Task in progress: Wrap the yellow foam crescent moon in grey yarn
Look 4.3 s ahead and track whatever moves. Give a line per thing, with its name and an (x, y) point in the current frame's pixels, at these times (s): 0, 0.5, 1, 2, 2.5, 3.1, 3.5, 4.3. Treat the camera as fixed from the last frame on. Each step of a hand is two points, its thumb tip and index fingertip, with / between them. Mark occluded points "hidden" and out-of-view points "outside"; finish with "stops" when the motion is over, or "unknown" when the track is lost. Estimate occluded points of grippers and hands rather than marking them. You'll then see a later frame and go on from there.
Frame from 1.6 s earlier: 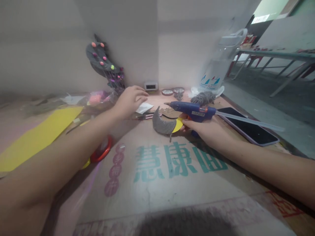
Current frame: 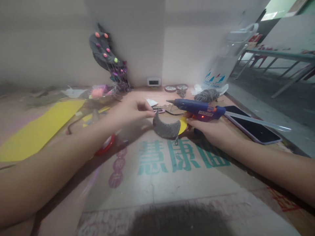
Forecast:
yellow foam crescent with grey yarn: (167, 130) (172, 134) (171, 134) (169, 126) (169, 122) (161, 114) (159, 109) (159, 114)
blue hot glue gun: (201, 109) (199, 113) (199, 112) (210, 110) (215, 106) (214, 126) (216, 121) (209, 121)
left hand: (154, 115)/(151, 118) (167, 128)/(165, 130) (169, 141)/(167, 127) (170, 121)/(164, 111) (175, 123)/(171, 128) (161, 112)/(157, 116) (155, 100)/(159, 110) (155, 107)/(153, 119)
right hand: (186, 119)/(184, 117) (186, 121)/(182, 120) (185, 122)/(182, 121) (189, 116)/(188, 119) (193, 112)/(194, 113) (193, 129)/(193, 129) (191, 130)/(187, 133) (189, 125)/(185, 122)

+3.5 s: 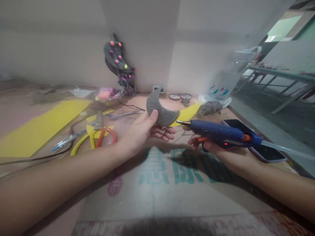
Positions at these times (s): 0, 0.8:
blue hot glue gun: (221, 134) (214, 134)
left hand: (162, 108)/(165, 118) (161, 115)/(158, 127)
right hand: (196, 142)/(190, 144) (194, 135)/(189, 132)

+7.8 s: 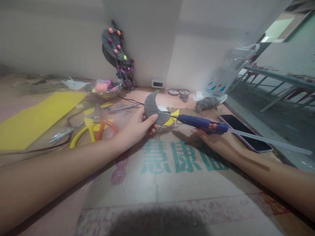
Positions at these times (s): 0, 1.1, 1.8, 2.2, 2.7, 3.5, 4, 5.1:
yellow foam crescent with grey yarn: (159, 117) (162, 121) (163, 123) (162, 123) (164, 124) (168, 132) stops
blue hot glue gun: (203, 124) hidden (171, 91) (164, 94) (159, 95) (149, 97) (162, 76) (161, 95)
small white paper: (162, 108) (162, 108) (162, 108) (162, 108) (162, 108) (162, 108) (150, 92) (150, 101)
left hand: (159, 115)/(157, 115) (162, 115)/(158, 119) (162, 117)/(159, 119) (163, 117)/(161, 119) (163, 118)/(161, 120) (167, 125)/(167, 124) (167, 122)/(168, 119) (169, 124)/(169, 122)

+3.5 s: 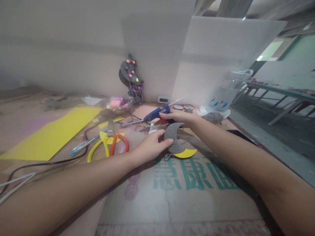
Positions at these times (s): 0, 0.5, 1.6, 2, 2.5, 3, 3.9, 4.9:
yellow foam crescent with grey yarn: (176, 147) (176, 144) (175, 146) (173, 140) (174, 144) (175, 145) (189, 172) (183, 154)
blue hot glue gun: (158, 113) (168, 95) (168, 111) (169, 101) (173, 110) (171, 108) (168, 99) (170, 107)
small white paper: (155, 128) (159, 110) (162, 120) (162, 120) (162, 120) (161, 120) (159, 107) (156, 112)
left hand: (175, 140)/(175, 138) (175, 138)/(175, 134) (177, 140)/(177, 137) (173, 135)/(172, 135) (175, 137)/(175, 135) (177, 139)/(176, 136) (187, 161)/(184, 161) (184, 147)/(179, 147)
right hand: (157, 116)/(154, 118) (166, 96)/(164, 102) (167, 112)/(166, 113) (167, 101)/(168, 104) (173, 111)/(175, 113) (171, 107)/(170, 111) (167, 97)/(168, 102) (170, 111)/(171, 111)

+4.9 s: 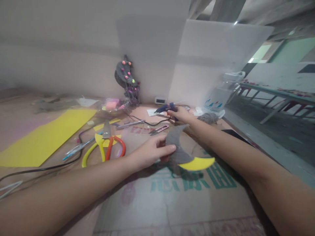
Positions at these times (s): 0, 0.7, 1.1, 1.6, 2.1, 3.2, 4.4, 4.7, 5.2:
yellow foam crescent with grey yarn: (181, 155) (168, 135) (168, 137) (170, 136) (173, 142) (175, 149) (175, 146) (176, 145) (170, 136)
left hand: (181, 148)/(176, 149) (167, 133)/(164, 133) (166, 136)/(159, 116) (170, 138)/(166, 136) (175, 153)/(166, 144) (180, 166)/(165, 149) (175, 155)/(168, 146) (174, 150)/(172, 143) (166, 138)/(165, 133)
right hand: (167, 112)/(168, 112) (173, 167)/(174, 159) (180, 156)/(181, 159) (178, 156)/(177, 161) (189, 140)/(188, 143) (184, 143)/(184, 146) (184, 139)/(186, 143) (183, 139)/(186, 143) (194, 135)/(196, 147)

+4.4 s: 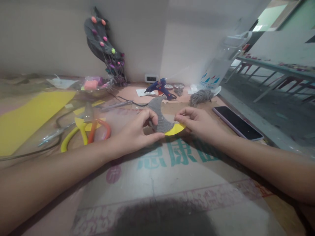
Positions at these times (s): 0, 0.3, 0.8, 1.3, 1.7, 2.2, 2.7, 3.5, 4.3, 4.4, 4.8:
yellow foam crescent with grey yarn: (164, 125) (165, 124) (158, 115) (163, 122) (164, 126) (164, 124) (164, 126) (163, 127) (162, 131) stops
left hand: (163, 133)/(156, 125) (162, 128)/(160, 121) (154, 117)/(152, 111) (163, 129)/(162, 116) (164, 130)/(158, 137) (164, 129)/(155, 138) (164, 131)/(155, 139) (166, 135)/(153, 139) stops
right hand: (173, 117)/(176, 121) (173, 117)/(176, 121) (183, 112)/(185, 125) (172, 121)/(176, 131) (168, 125)/(172, 132) (166, 132)/(169, 136) (167, 129)/(170, 131) (168, 129)/(170, 136) (168, 134)/(169, 138) (169, 134)/(171, 139) (169, 134)/(172, 141)

